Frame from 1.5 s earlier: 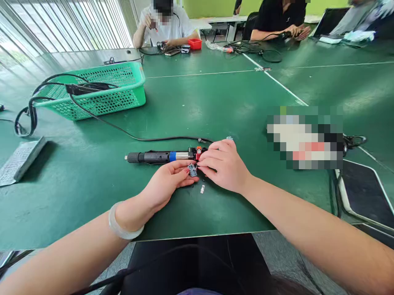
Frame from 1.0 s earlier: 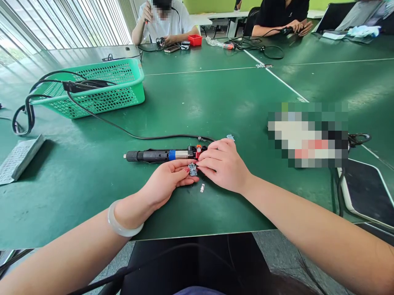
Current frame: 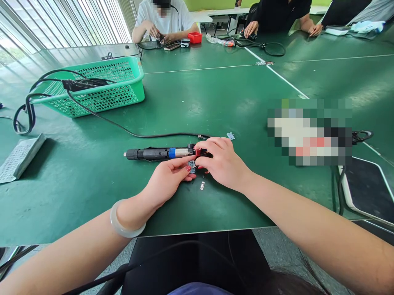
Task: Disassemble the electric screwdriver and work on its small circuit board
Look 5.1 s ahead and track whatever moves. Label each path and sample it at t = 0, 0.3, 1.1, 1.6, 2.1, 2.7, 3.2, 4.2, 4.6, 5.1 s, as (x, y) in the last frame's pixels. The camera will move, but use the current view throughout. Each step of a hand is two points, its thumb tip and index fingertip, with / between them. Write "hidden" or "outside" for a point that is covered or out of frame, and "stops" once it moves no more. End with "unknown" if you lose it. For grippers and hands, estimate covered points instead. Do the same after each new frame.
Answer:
left hand: (193, 167)/(196, 157) (198, 169)/(199, 159) (197, 164)/(200, 159) (196, 165)/(201, 161) (198, 167)/(202, 163) (197, 168)/(199, 160) (196, 168)/(197, 164) (197, 170)/(197, 163) (195, 169)/(197, 163) (200, 172)/(196, 163)
right hand: (201, 159)/(201, 167) (202, 161)/(201, 168) (200, 160)/(199, 167) (200, 161)/(201, 169) (199, 162)/(200, 168) (202, 159)/(198, 163) (202, 159)/(200, 164) (199, 167)/(199, 171) stops

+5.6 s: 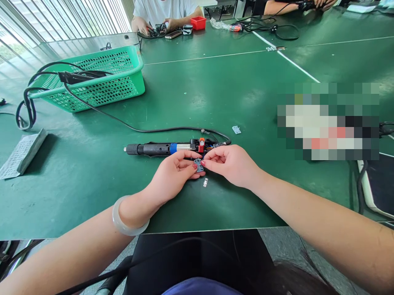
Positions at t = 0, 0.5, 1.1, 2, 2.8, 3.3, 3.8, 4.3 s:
right hand: (202, 164)/(203, 168) (202, 164)/(203, 167) (201, 164)/(204, 168) (202, 164)/(203, 167) (204, 161)/(201, 164) (209, 177)/(204, 179) (210, 173)/(208, 179) (209, 161)/(205, 165)

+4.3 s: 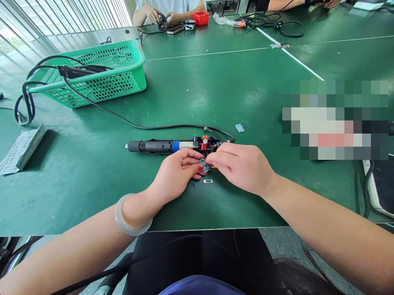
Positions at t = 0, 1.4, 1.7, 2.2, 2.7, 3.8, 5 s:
left hand: (202, 165)/(203, 159) (203, 165)/(203, 160) (204, 163)/(205, 160) (207, 169)/(204, 159) (207, 170)/(202, 162) (211, 171)/(201, 162) (208, 165)/(198, 159)
right hand: (213, 159)/(209, 163) (208, 161)/(201, 159) (208, 161)/(201, 160) (211, 160)/(205, 165) (209, 162)/(207, 166) (212, 158)/(208, 163) (216, 160)/(214, 163)

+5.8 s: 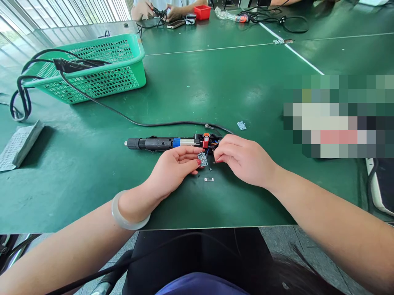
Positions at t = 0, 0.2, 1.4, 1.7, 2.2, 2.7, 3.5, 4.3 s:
left hand: (204, 162)/(204, 152) (204, 164)/(206, 155) (206, 166)/(210, 158) (207, 165)/(208, 156) (206, 164)/(207, 155) (208, 158)/(201, 158) (208, 159)/(204, 155) (211, 153)/(205, 151)
right hand: (219, 154)/(217, 162) (216, 154)/(213, 164) (212, 160)/(209, 167) (214, 160)/(214, 167) (209, 169)/(205, 165) (212, 160)/(215, 161) (216, 173)/(215, 174) (213, 179)/(212, 175)

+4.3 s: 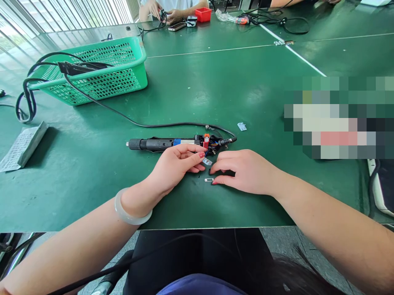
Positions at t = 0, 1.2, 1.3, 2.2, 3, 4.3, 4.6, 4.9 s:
left hand: (210, 154)/(205, 152) (211, 157)/(207, 151) (211, 158)/(206, 152) (209, 167)/(205, 155) (205, 176)/(204, 180) (203, 167)/(200, 167) stops
right hand: (213, 179)/(212, 176) (214, 166)/(207, 170) (214, 166)/(209, 171) (215, 167)/(213, 164) (214, 168)/(214, 166) (215, 169)/(217, 167) stops

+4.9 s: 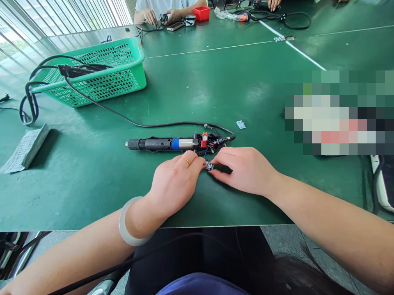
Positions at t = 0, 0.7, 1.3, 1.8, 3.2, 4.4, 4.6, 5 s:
right hand: (211, 168)/(216, 168) (211, 169)/(216, 168) (211, 170)/(216, 169) (213, 168)/(214, 166) (213, 167)/(210, 167) (214, 164)/(212, 160) stops

